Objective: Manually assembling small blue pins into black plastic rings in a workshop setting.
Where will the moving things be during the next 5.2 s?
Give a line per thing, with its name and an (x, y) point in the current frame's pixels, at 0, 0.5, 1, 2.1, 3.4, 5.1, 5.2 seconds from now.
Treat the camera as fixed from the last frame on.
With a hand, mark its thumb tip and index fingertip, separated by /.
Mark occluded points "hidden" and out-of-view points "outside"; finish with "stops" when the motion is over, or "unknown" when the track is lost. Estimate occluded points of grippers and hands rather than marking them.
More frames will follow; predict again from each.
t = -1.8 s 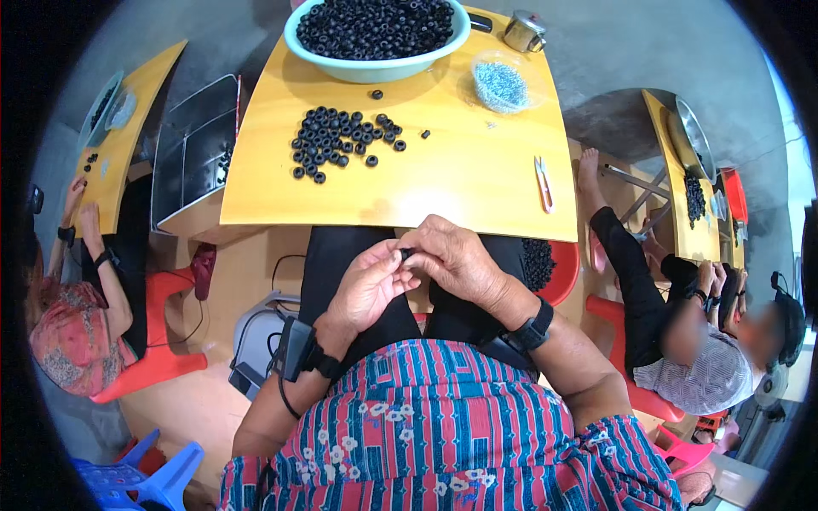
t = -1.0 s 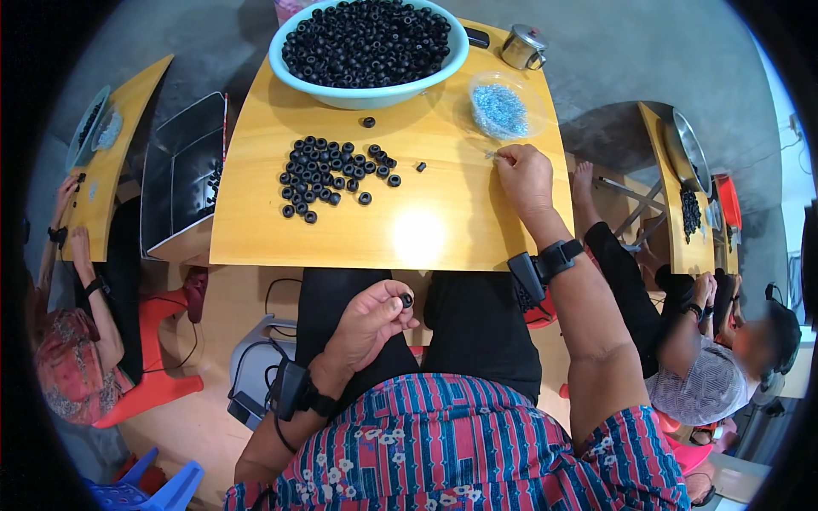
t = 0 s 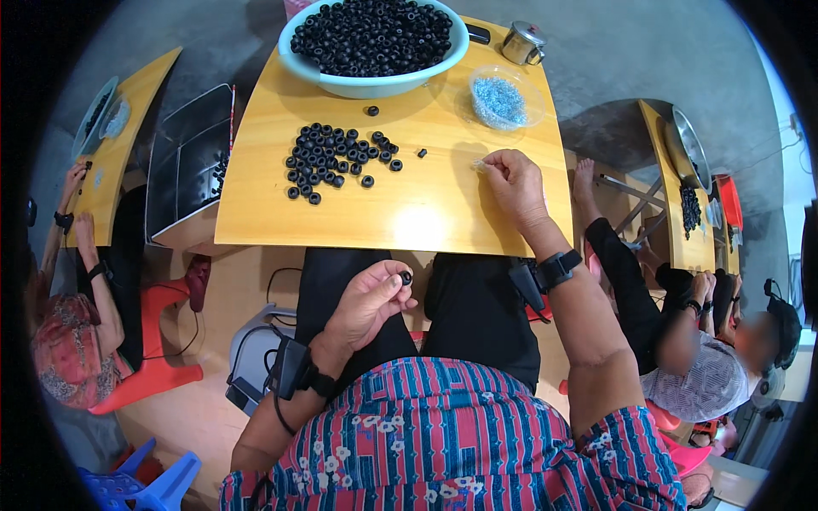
black plastic ring: (405, 277) (406, 277) (407, 273) (408, 264) (405, 261) (420, 277) (420, 278)
small pale blue pin: (482, 165) (472, 171) (441, 217) (373, 301) (376, 300) hidden hidden
left hand: (397, 279)/(407, 271) (396, 276)/(407, 273) (398, 274)/(408, 267) (398, 262)/(407, 264) (396, 258)/(410, 256) (411, 282)/(418, 275) (412, 285)/(419, 275)
right hand: (488, 167)/(492, 163) (476, 174)/(480, 170) (466, 205)/(466, 199) (427, 267)/(421, 258) (417, 265)/(413, 255) (445, 158)/(436, 151) (446, 161)/(437, 151)

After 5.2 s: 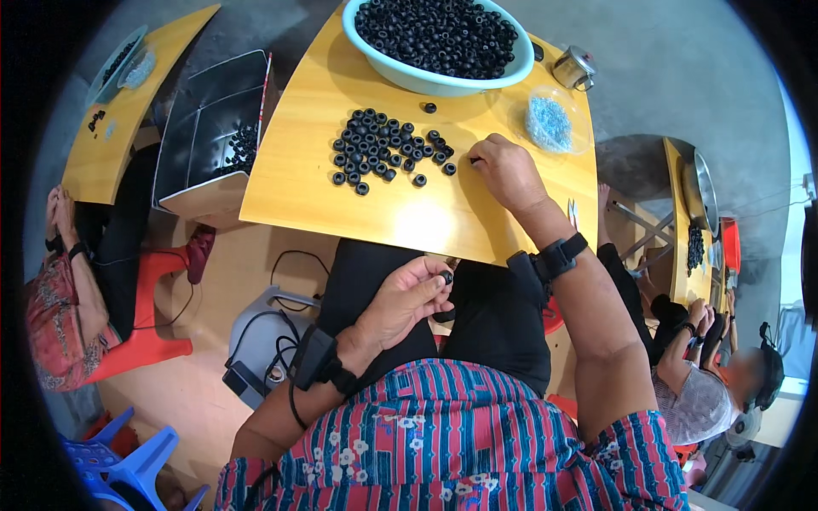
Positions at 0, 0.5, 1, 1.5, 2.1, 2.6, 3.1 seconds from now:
small black plastic plug: (474, 160) (471, 251) (464, 291) (452, 288) (448, 287) stops
right hand: (482, 166)/(474, 155) (474, 244)/(467, 229) (466, 278)/(460, 267) (458, 278)/(452, 266) stops

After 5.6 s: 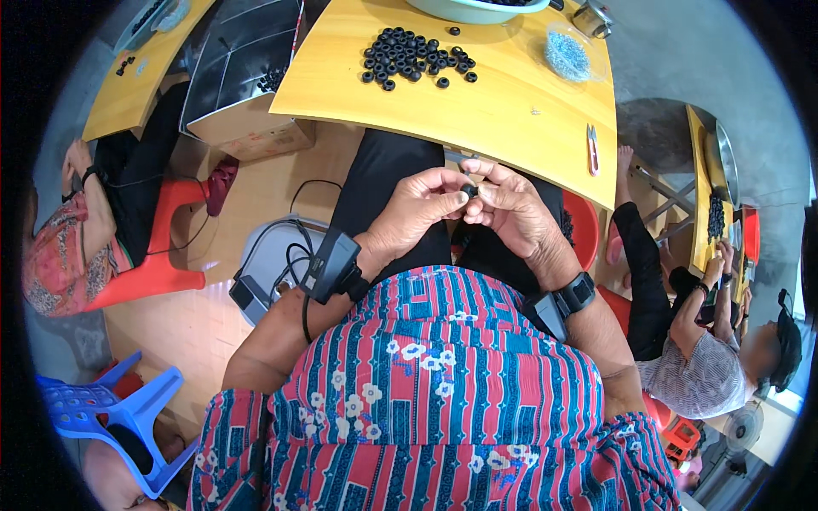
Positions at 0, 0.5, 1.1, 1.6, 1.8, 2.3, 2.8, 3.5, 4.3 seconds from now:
left hand: (461, 197)/(469, 186) (459, 208)/(465, 199) (461, 208)/(467, 194) (468, 209)/(474, 178) (476, 211)/(480, 182) (468, 209)/(472, 185) (465, 207)/(469, 186) (464, 205)/(472, 183) (459, 199)/(464, 184)
right hand: (481, 185)/(466, 168) (483, 190)/(464, 196) (480, 191)/(468, 211) (475, 199)/(464, 197) (472, 206)/(466, 196) (467, 207)/(461, 194) (462, 203)/(458, 194) (463, 206)/(459, 192) (480, 179)/(466, 198)

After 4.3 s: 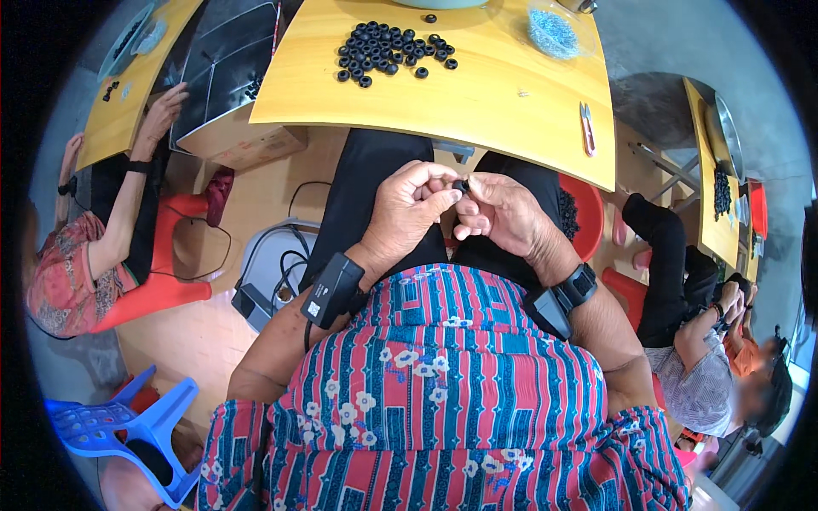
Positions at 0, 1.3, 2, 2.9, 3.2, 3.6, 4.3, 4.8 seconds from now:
right hand: (473, 173)/(460, 193) (469, 181)/(464, 182) (469, 173)/(461, 186) (464, 174)/(453, 188) (460, 188)/(452, 184) (459, 198)/(453, 184) (456, 192)/(449, 177) (458, 182)/(449, 181)

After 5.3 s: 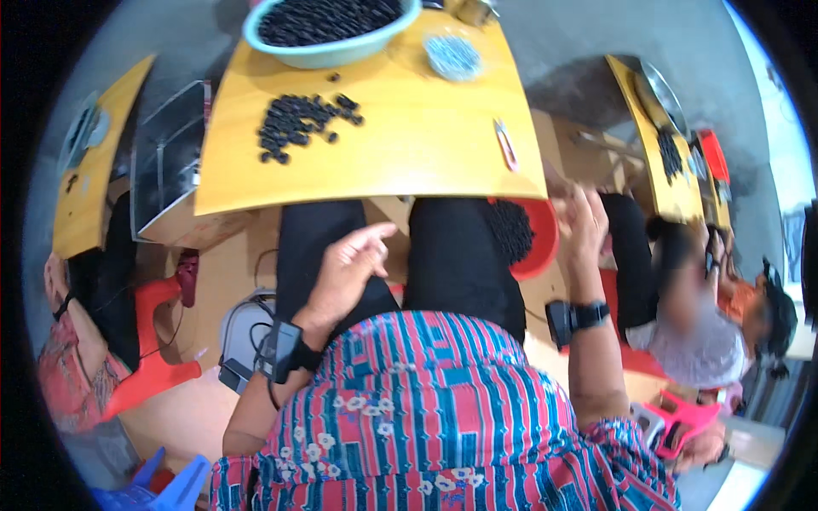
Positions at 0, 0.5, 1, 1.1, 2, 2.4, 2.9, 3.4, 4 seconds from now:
left hand: (381, 249)/(393, 229) (399, 257)/(411, 234) (416, 269)/(429, 249) (416, 268)/(429, 248) (423, 268)/(436, 249) (418, 271)/(432, 249) (376, 259)/(383, 241) (376, 252)/(382, 235) (372, 250)/(380, 235)
right hand: (578, 189)/(566, 190) (561, 177)/(558, 172) (398, 144)/(396, 113) (391, 138)/(392, 111) (374, 132)/(367, 105) (367, 123)/(359, 102) (362, 61)/(344, 66) (376, 36)/(363, 32) (361, 47)/(360, 46)

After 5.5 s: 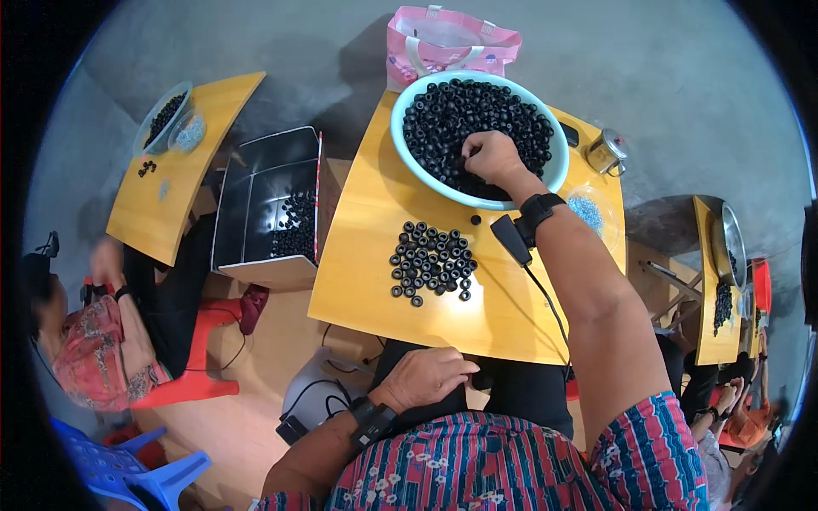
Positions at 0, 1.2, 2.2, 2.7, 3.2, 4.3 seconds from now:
handful of black plastic rings: (472, 153) (508, 282) (497, 277) (494, 277) (492, 274) (500, 283)
left hand: (464, 377)/(472, 370) (502, 318)/(498, 262) (491, 310)/(490, 259) stops
right hand: (473, 161)/(466, 158) (503, 278)/(500, 270) (490, 287)/(490, 277) (489, 285)/(491, 273) (488, 284)/(487, 273) (545, 288)/(542, 280)

